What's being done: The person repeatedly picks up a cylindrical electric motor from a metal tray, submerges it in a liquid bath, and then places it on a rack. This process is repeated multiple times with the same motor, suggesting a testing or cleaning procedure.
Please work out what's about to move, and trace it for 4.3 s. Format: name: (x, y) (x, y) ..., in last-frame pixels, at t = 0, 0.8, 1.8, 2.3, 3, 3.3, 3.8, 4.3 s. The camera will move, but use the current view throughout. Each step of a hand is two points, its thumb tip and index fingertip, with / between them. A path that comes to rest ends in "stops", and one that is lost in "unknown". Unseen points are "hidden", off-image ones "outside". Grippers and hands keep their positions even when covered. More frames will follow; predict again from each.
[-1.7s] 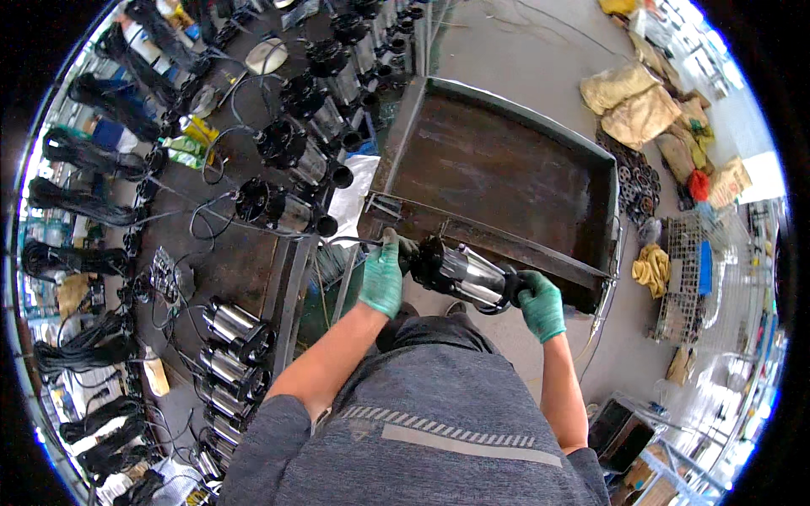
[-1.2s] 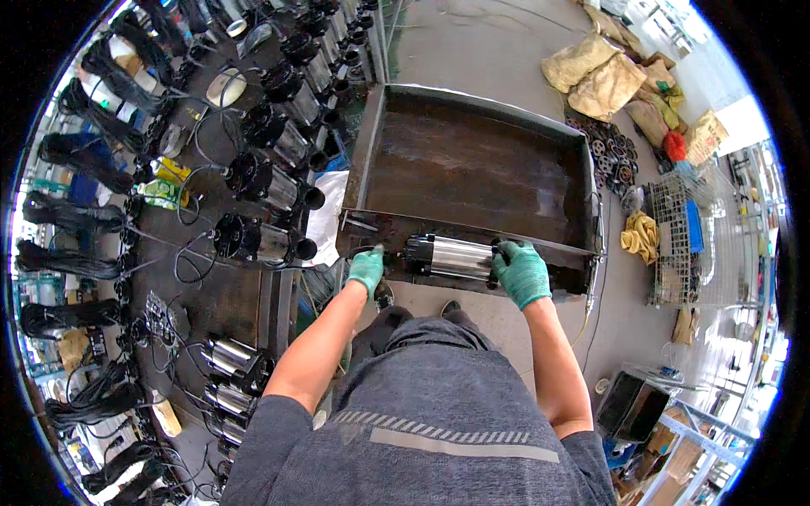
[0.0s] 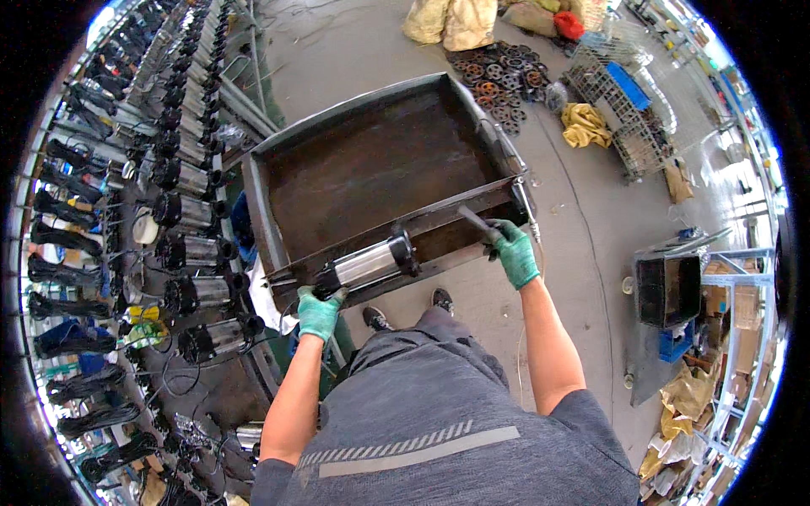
metal tube fitting with cross handle: (476, 220) (426, 246) stops
right hand: (491, 230)/(486, 224) (435, 237)/(432, 238) (428, 228)/(436, 250) (432, 237)/(431, 235) (433, 256)/(432, 245) (427, 232)/(423, 238) (433, 237)/(428, 240) (435, 233)/(432, 240)

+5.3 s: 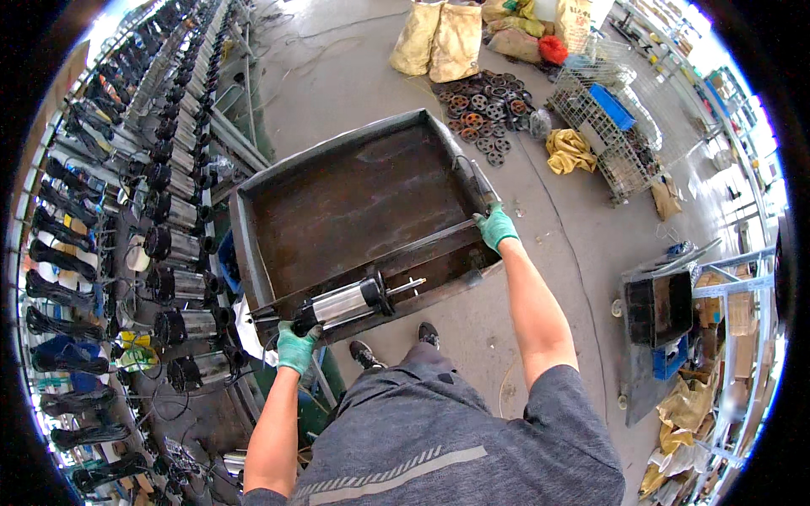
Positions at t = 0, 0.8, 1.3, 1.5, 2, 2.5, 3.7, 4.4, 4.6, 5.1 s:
steel and black cylindrical motor with cable: (340, 304) (343, 305) (345, 306) (344, 304) (346, 305) (355, 302) stops
metal tube fitting with cross handle: (263, 318) (263, 318) (263, 318) (263, 318) (263, 318) (262, 321) (292, 328) (287, 330) (290, 329) (302, 327)
metal air inflator with hose: (494, 218) (447, 310) (448, 313) (450, 312) (510, 253) (476, 246) (492, 245) stops
left hand: (321, 328)/(298, 319) (324, 329)/(298, 322) (325, 330)/(297, 324) (324, 329)/(298, 322) (323, 331)/(300, 322) (300, 319)/(292, 319) (283, 325)/(293, 325) (282, 321)/(295, 319) (292, 334)/(295, 323) (300, 337)/(296, 320)
right hand: (480, 216)/(492, 210) (429, 265)/(425, 274) (429, 268)/(423, 277) (431, 269)/(426, 273) (498, 225)/(499, 224) (429, 231)/(434, 218) (386, 280)/(380, 276) stops

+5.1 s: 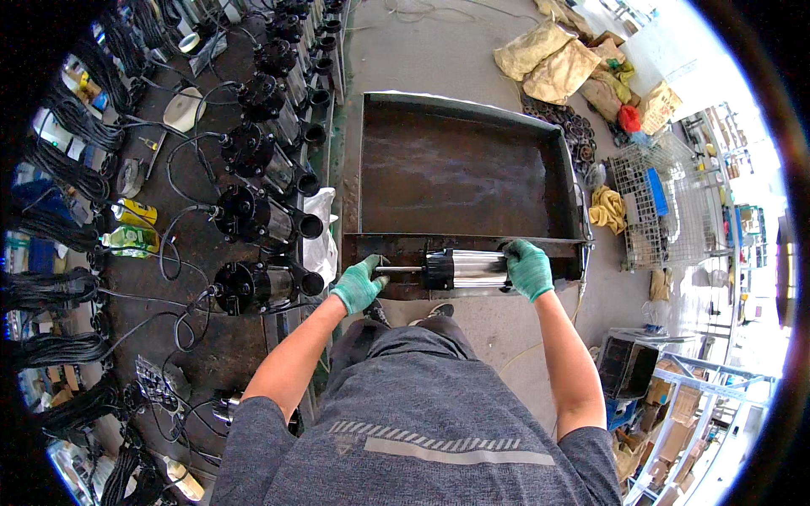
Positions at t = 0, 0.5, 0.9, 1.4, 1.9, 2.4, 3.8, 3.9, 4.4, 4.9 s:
metal tube fitting with cross handle: (399, 269) (399, 269) (398, 269) (402, 269) (399, 270) (399, 272) (400, 270) (397, 270) (382, 268) (401, 270)
left hand: (382, 278)/(380, 258) (389, 281)/(388, 269) (385, 276)/(378, 279) (397, 266)/(376, 270) (388, 273)/(389, 272) (386, 282)/(388, 268) (374, 271)/(385, 261) (373, 269)/(382, 260) (362, 272)/(357, 241) (380, 295)/(367, 271)
right hand: (511, 255)/(508, 250) (507, 255)/(506, 250) (506, 254)/(504, 249) (507, 257)/(506, 252) (506, 255)/(505, 251) (506, 257)/(505, 252) (504, 261)/(506, 254) (502, 258)/(504, 249) (505, 252)/(504, 245) (571, 270)/(566, 271)

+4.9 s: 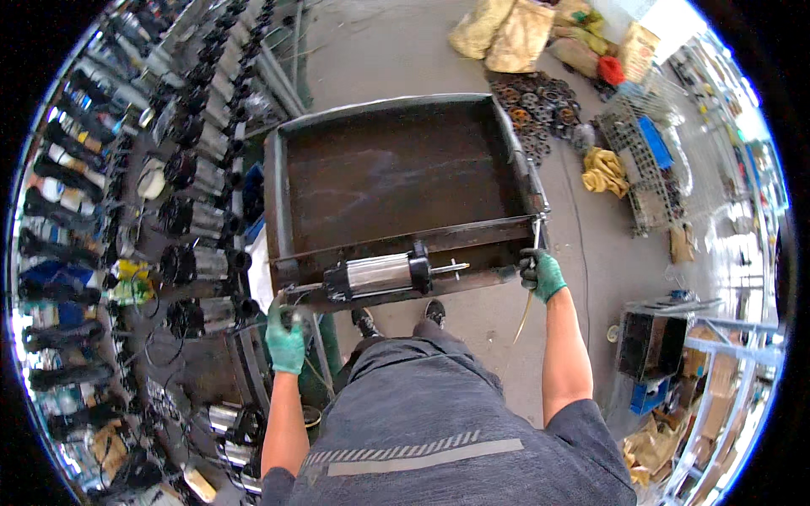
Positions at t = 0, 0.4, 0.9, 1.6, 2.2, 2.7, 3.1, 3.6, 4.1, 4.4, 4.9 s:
steel and black cylindrical motor with cable: (378, 275) (378, 275) (367, 277) (385, 277) (384, 278) (374, 279) (372, 276) (372, 276) (372, 276) (380, 275) (392, 259)
metal air inflator with hose: (535, 247) (392, 290) (289, 336) (277, 331) (276, 329) (273, 316) (425, 282) (561, 252) (544, 244) (508, 259) (508, 259)
left hand: (297, 313)/(281, 293) (353, 282)/(345, 253) (265, 280)/(275, 290) (286, 278)/(290, 289) (291, 282)/(295, 291) (261, 267)/(265, 272) (399, 241)/(404, 228) (338, 306)/(344, 303) (298, 324)/(285, 318) (302, 333)/(291, 321) (226, 377)/(220, 350)
right hand: (529, 250)/(525, 253) (400, 313)/(395, 301) (392, 278)/(385, 263) (408, 256)/(407, 251) (409, 257)/(407, 252) (402, 273)/(397, 259) (442, 311)/(447, 288) (562, 275)/(567, 270) (545, 258)/(551, 250) (431, 274)/(428, 254) (452, 229)/(449, 226)

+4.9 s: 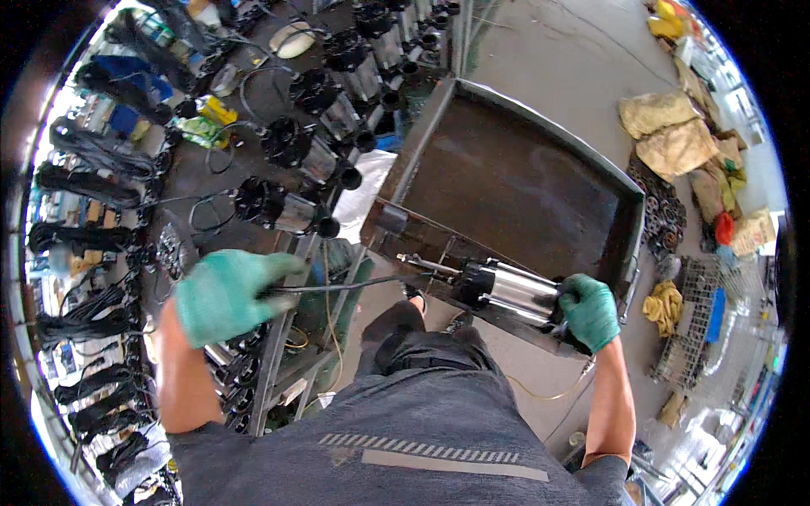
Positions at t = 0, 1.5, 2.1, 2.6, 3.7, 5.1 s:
steel and black cylindrical motor with cable: (518, 292) (515, 213) stops
left hand: (289, 307)/(296, 270) (424, 191)/(415, 191) (418, 185)/(408, 187) stops
right hand: (566, 295)/(565, 290) (551, 235)/(558, 221) (597, 272)/(598, 278) stops

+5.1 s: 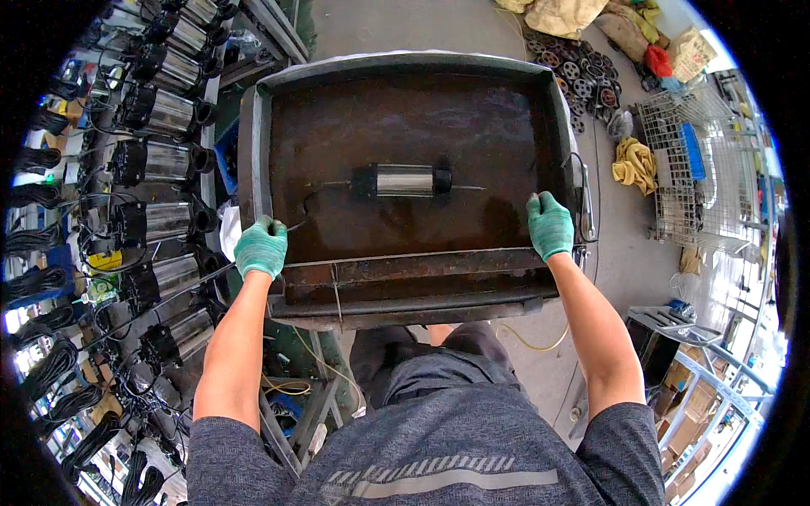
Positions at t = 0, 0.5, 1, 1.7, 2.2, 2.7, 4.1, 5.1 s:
steel and black cylindrical motor with cable: (402, 181) (402, 181) (402, 181) (402, 181) (415, 181) (412, 186) (385, 201) (365, 312)
metal tube fitting with cross handle: (468, 187) (468, 187) (468, 187) (468, 187) (468, 187) (461, 188) (437, 217) (443, 293)
metal tube fitting with cross handle: (332, 183) (332, 183) (332, 183) (332, 183) hidden hidden hidden (258, 319)
left hand: (278, 223)/(272, 228) (278, 222)/(272, 227) (277, 222)/(272, 228) (274, 221)/(270, 211) (423, 175)/(416, 170) (425, 173)/(416, 173) (386, 204)/(371, 203) (425, 322)/(386, 323)
right hand: (533, 196)/(538, 203) (531, 197)/(537, 206) (532, 197)/(538, 204) (530, 196)/(533, 202) (527, 195)/(530, 201) (527, 195)/(528, 202) (526, 195)/(527, 199) (475, 310)/(466, 279)

